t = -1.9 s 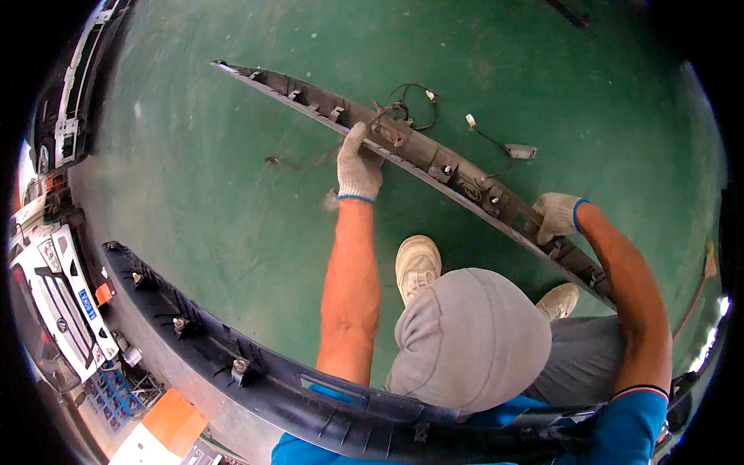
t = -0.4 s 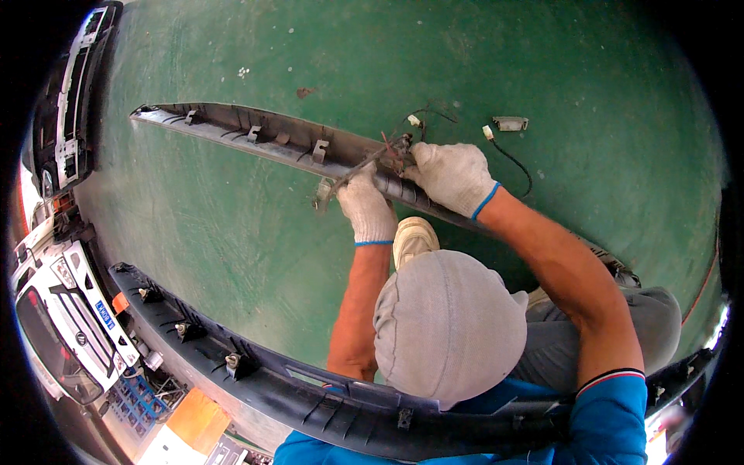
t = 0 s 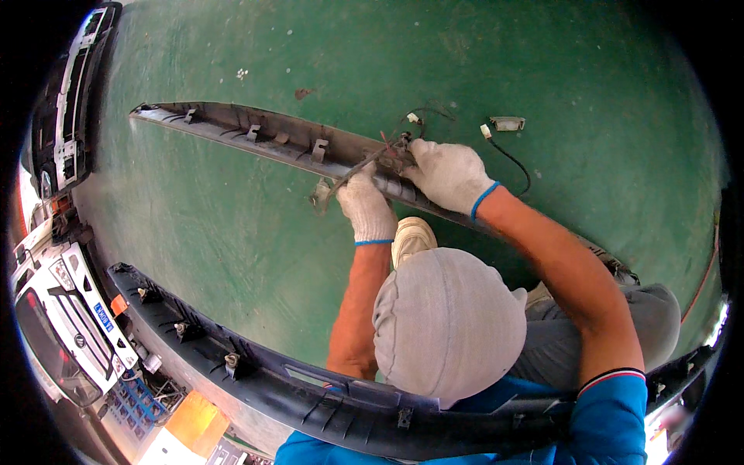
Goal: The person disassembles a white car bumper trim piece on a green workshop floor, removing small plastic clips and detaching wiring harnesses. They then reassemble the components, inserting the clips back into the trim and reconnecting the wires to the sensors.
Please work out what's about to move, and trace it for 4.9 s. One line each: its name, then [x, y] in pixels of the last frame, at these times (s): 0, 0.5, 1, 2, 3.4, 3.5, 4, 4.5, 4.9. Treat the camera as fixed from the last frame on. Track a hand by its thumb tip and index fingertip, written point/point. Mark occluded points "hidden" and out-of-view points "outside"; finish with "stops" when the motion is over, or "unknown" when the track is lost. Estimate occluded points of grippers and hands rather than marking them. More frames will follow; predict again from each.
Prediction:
white car trim piece with dusty grey underside: [389, 172] [387, 172] [395, 173] [394, 173] [399, 173] [399, 173] stops
left hand: [366, 161]/[363, 156] [368, 164]/[365, 155] [368, 172]/[374, 160] [376, 175]/[374, 172] [376, 170]/[379, 167] [377, 171]/[378, 169] [377, 173]/[377, 168] [373, 174]/[374, 167] [372, 175]/[373, 161]
right hand: [406, 169]/[425, 162] [407, 173]/[413, 156] [411, 148]/[395, 148] [413, 149]/[405, 147] [411, 152]/[406, 152] [411, 154]/[406, 154] [415, 155]/[404, 153] [419, 154]/[410, 150] [413, 154]/[398, 149]

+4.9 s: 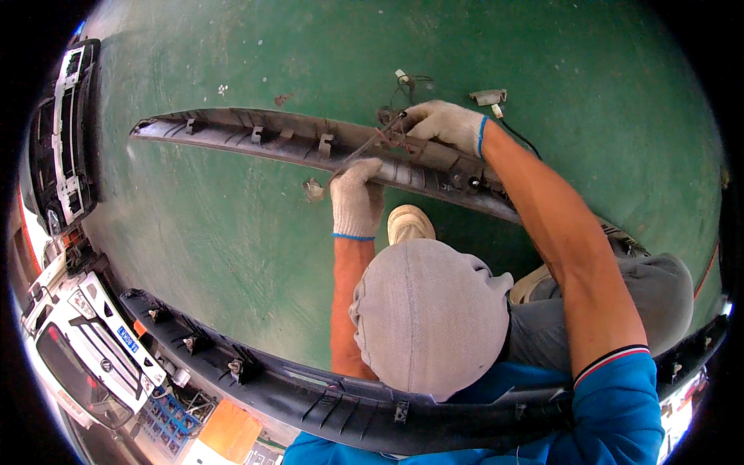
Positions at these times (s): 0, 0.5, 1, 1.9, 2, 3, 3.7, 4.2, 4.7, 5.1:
right hand: [408, 138]/[393, 135] [415, 131]/[407, 124] [417, 129]/[409, 125] [415, 119]/[406, 125] [414, 120]/[406, 126] [398, 124]/[392, 112] [404, 129]/[404, 128] [406, 129]/[409, 126] [406, 124]/[406, 123] [409, 133]/[398, 132]

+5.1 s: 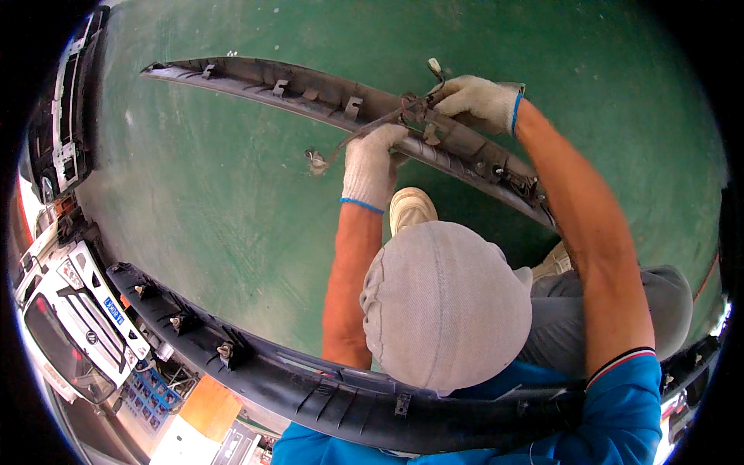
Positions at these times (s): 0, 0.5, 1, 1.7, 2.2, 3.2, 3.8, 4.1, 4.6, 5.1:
white car trim piece with dusty grey underside: [423, 138] [425, 139] [423, 137] [423, 136] [428, 128] [417, 127] [397, 139] [399, 129] [399, 117] [423, 135]
wiring harness with grommet and connectors: [415, 106] [416, 107] [415, 106] [413, 111] [414, 100] [397, 96] [341, 94] [332, 124] [402, 129] [410, 109]
left hand: [398, 128]/[403, 126] [402, 148]/[402, 129] [394, 131]/[399, 126] [389, 125]/[395, 128] [422, 136]/[406, 134] [394, 131]/[354, 107] [331, 108]/[313, 109] [342, 143]/[332, 141] [365, 166]/[331, 156] [412, 120]/[392, 108]
right hand: [436, 112]/[422, 112] [435, 112]/[422, 114] [431, 111]/[420, 118] [456, 149]/[455, 137] [447, 130]/[449, 127] [437, 130]/[435, 127] [438, 144]/[432, 140] [441, 129]/[436, 127] [441, 121]/[440, 118] [444, 135]/[440, 131]

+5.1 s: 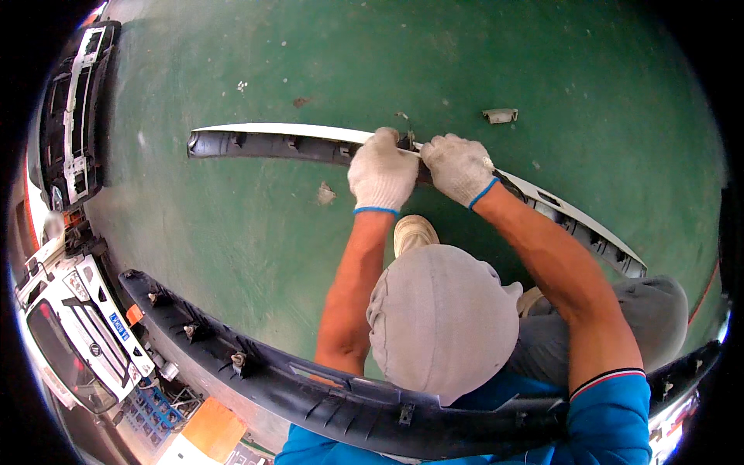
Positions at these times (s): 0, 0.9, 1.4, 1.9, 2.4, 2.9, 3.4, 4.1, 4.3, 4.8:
white car trim piece with dusty grey underside: [418, 163] [398, 148] [393, 158] [388, 156] [392, 157] [395, 158] [398, 153] [411, 154] [421, 152] [414, 154]
wiring harness with grommet and connectors: [406, 139] [359, 168] [371, 183] [374, 180] [394, 141] [390, 166] [398, 164] [401, 161] [408, 151] [400, 142]
left hand: [407, 150]/[390, 140] [287, 177]/[264, 178] [314, 149]/[310, 142] [307, 151]/[302, 141] [311, 152]/[306, 142] [316, 147]/[310, 139] [319, 141]/[315, 135] [348, 152]/[311, 145] [415, 159]/[400, 147] [386, 135]/[372, 134]
right hand: [438, 162]/[434, 158] [445, 143]/[444, 138] [434, 154]/[433, 139] [414, 148]/[405, 129] [418, 104]/[405, 105] [455, 66]/[441, 75] [439, 90]/[439, 97] [445, 151]/[423, 140] [446, 149]/[422, 130] [447, 148]/[425, 132]

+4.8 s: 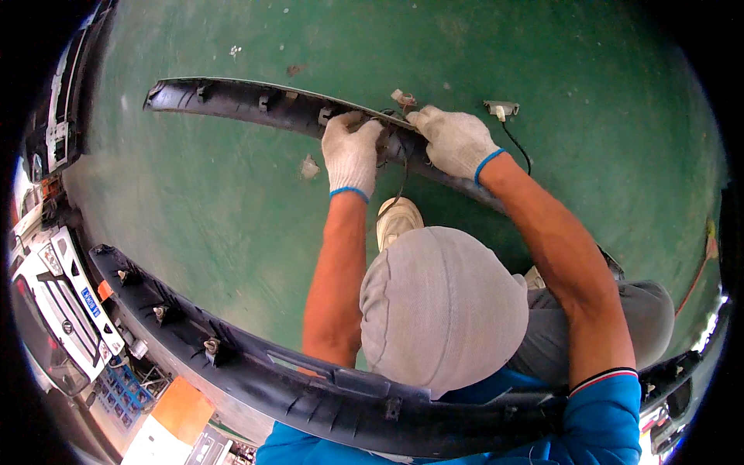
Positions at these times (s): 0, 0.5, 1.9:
wiring harness with grommet and connectors: [387, 128] [386, 117] [365, 110]
left hand: [374, 119]/[359, 117] [363, 124]/[342, 120] [354, 114]/[349, 124]
right hand: [437, 140]/[415, 120] [422, 140]/[412, 121] [372, 87]/[369, 84]

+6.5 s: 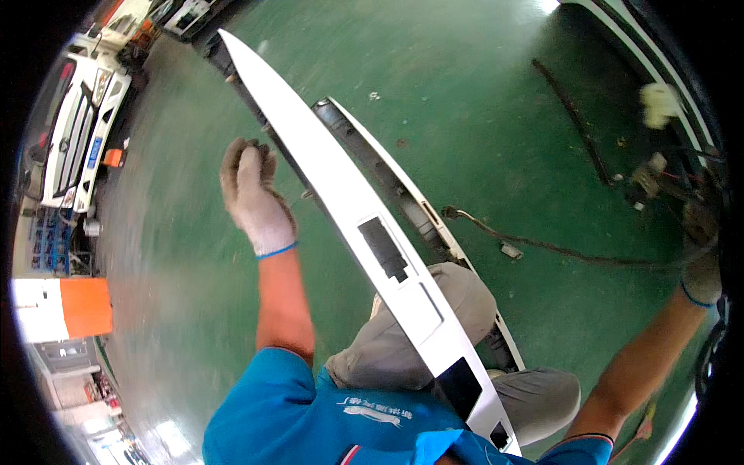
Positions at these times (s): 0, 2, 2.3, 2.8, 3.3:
wiring harness with grommet and connectors: [674, 198] [654, 139] [598, 133] [450, 208] [446, 240]
left hand: [245, 153]/[242, 141] [385, 253]/[355, 216] [344, 268]/[340, 250] [298, 287]/[295, 263] [354, 285]/[361, 258]

